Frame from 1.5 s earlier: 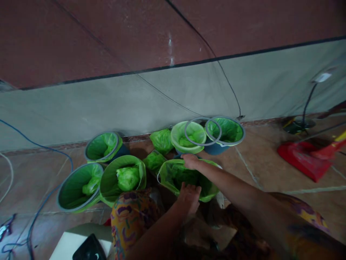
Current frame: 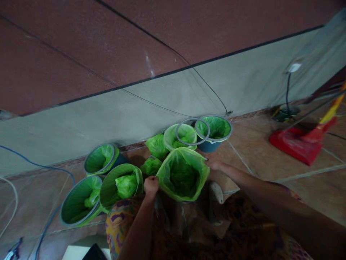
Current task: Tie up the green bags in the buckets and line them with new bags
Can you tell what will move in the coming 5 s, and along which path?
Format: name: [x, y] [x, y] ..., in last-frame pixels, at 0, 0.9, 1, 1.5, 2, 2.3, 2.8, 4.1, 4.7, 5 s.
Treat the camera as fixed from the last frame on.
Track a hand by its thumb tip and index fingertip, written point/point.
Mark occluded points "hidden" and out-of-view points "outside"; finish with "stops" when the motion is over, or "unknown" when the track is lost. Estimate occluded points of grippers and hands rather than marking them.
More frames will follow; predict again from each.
filled green bag with white drawstring: [183, 175] [177, 172] [176, 172] [180, 169] [182, 172] [180, 174] [179, 175] [179, 171] stops
left hand: [156, 177]/[158, 179] [173, 144]/[175, 145] [174, 143]/[176, 144] [179, 149]/[181, 155] [192, 160]/[194, 164] [182, 152]/[183, 158] [182, 156]/[184, 159] [178, 151]/[180, 153] [172, 154]/[175, 157] [172, 155]/[173, 159]

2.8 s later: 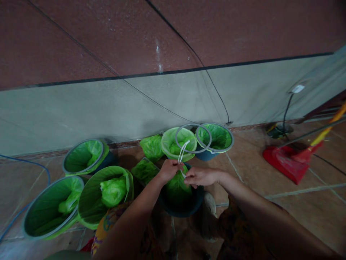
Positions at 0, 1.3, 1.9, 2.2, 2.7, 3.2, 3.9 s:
left hand: [183, 167]/[184, 169] [179, 161]/[181, 163] [172, 162]/[174, 166] [171, 164]/[172, 168] [185, 167]/[183, 164] [183, 163]/[182, 166] [180, 167]/[181, 166]

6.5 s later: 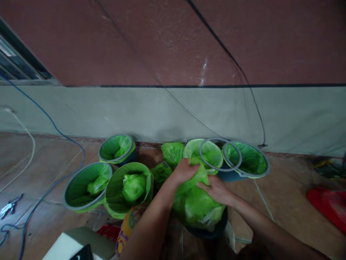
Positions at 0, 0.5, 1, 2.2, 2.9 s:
filled green bag with white drawstring: [197, 200] [154, 141] [140, 151] stops

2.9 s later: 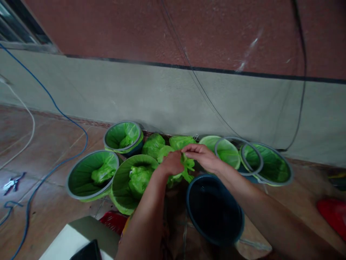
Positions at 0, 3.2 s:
empty green bin liner: [177, 163] [200, 146]
left hand: [185, 166]/[187, 160] [168, 132]/[174, 134]
right hand: [184, 154]/[181, 153] [222, 152]/[210, 151]

